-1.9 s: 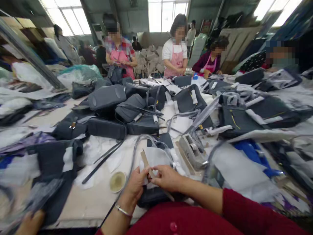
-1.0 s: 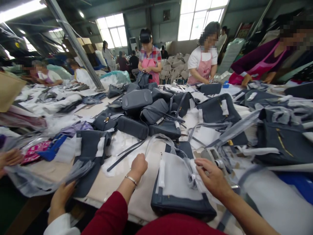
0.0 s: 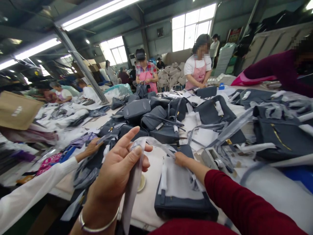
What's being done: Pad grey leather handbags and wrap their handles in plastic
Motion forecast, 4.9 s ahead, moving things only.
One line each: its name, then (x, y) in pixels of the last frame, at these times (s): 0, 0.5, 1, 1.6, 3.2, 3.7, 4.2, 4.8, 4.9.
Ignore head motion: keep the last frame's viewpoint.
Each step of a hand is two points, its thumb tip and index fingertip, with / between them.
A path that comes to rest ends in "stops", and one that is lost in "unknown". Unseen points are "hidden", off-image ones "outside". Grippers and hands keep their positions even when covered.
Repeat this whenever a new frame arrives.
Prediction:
plastic-wrapped grey strap: (142, 142) (158, 144) (163, 147) (164, 148) (169, 155) (172, 165) (170, 162) (171, 154) (172, 152)
left hand: (144, 148)/(137, 129) (163, 130)/(152, 121) (166, 158)/(167, 162) (168, 162)/(169, 166) unknown
right hand: (176, 162)/(175, 163) (161, 164)/(156, 166) (168, 171)/(169, 172) (176, 172)/(167, 168) (179, 174)/(176, 175) (178, 175)/(173, 176) (182, 180)/(180, 181) (179, 175)/(178, 180) (179, 176)/(178, 181)

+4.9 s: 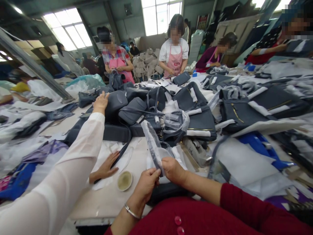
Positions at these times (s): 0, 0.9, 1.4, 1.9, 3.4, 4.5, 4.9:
plastic-wrapped grey strap: (154, 145) (154, 145) (156, 144) (153, 144) (153, 151) (155, 156) (155, 157)
left hand: (161, 171)/(158, 179) (159, 173)/(161, 177) (159, 173)/(156, 181) (156, 164)/(154, 171) (154, 166)/(153, 173) (157, 169)/(156, 176) (155, 168)/(153, 176)
right hand: (162, 167)/(162, 171) (157, 167)/(162, 171) (158, 166)/(163, 172) (159, 171)/(162, 174) (158, 173)/(160, 175) (157, 168)/(163, 173) (157, 171)/(162, 174)

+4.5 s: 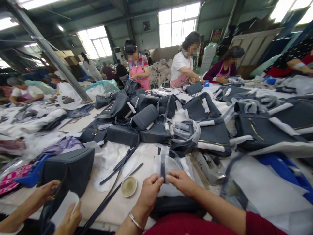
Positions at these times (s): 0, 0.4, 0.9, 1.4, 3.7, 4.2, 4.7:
left hand: (165, 178)/(163, 186) (164, 177)/(160, 185) (166, 180)/(166, 185) (165, 170)/(161, 174) unknown
right hand: (166, 178)/(172, 184) (165, 181)/(170, 185) (167, 170)/(171, 174) (165, 176)/(166, 178) unknown

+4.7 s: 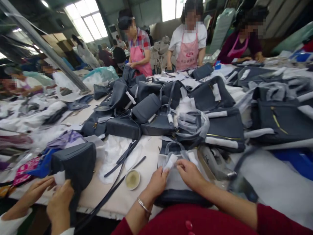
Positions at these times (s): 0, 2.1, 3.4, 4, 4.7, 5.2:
brown cardboard strip: hidden hidden (198, 191) (191, 190) (184, 190) (178, 191)
left hand: (168, 168)/(168, 173) (165, 173)/(164, 176) (162, 170)/(164, 176) (163, 169)/(164, 174) (163, 173)/(165, 174) (165, 172)/(165, 178)
right hand: (176, 167)/(175, 166) (193, 151)/(192, 151) (178, 170)/(177, 178) (169, 169)/(168, 173) (167, 175)/(165, 175) (162, 170)/(163, 170)

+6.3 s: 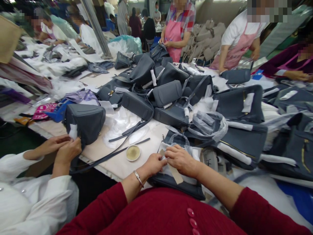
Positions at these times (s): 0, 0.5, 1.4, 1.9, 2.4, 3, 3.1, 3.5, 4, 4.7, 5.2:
plastic-wrapped grey strap: (165, 157) (165, 158) (172, 158) (172, 157) (167, 160) (167, 160) (167, 160) (166, 160) (166, 160) (167, 159) (175, 157)
brown cardboard strip: (175, 172) (168, 156) (201, 146) hidden hidden hidden hidden hidden hidden hidden hidden
right hand: (169, 164)/(170, 165) (167, 157)/(168, 162) (191, 146)/(190, 151) (185, 155)/(182, 150) (168, 160)/(165, 161) (168, 158)/(168, 163) (168, 158)/(167, 162) (168, 159)/(167, 162) (170, 163)/(168, 164) (171, 167)/(168, 167) (249, 180)/(242, 177)

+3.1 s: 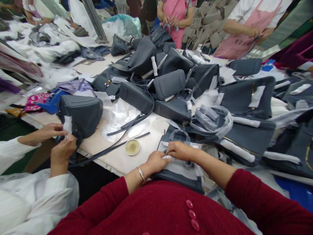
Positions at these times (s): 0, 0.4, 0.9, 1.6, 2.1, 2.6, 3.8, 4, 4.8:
plastic-wrapped grey strap: (167, 156) (167, 156) (166, 156) (168, 155) (176, 153) (180, 155) (169, 157) (169, 156) (170, 153)
left hand: (170, 160)/(166, 163) (170, 160)/(167, 162) (170, 160)/(166, 163) (171, 160)/(165, 163) (173, 159)/(168, 162) (179, 164)/(169, 164) (168, 160)/(166, 160) (167, 160)/(165, 160) (167, 158)/(166, 160)
right hand: (169, 154)/(167, 158) (168, 155)/(167, 158) (171, 159)/(168, 160) (172, 163)/(168, 163) (251, 178)/(244, 175) (230, 173)/(228, 175) (170, 161)/(171, 167) (170, 160)/(171, 166) (170, 159)/(171, 164)

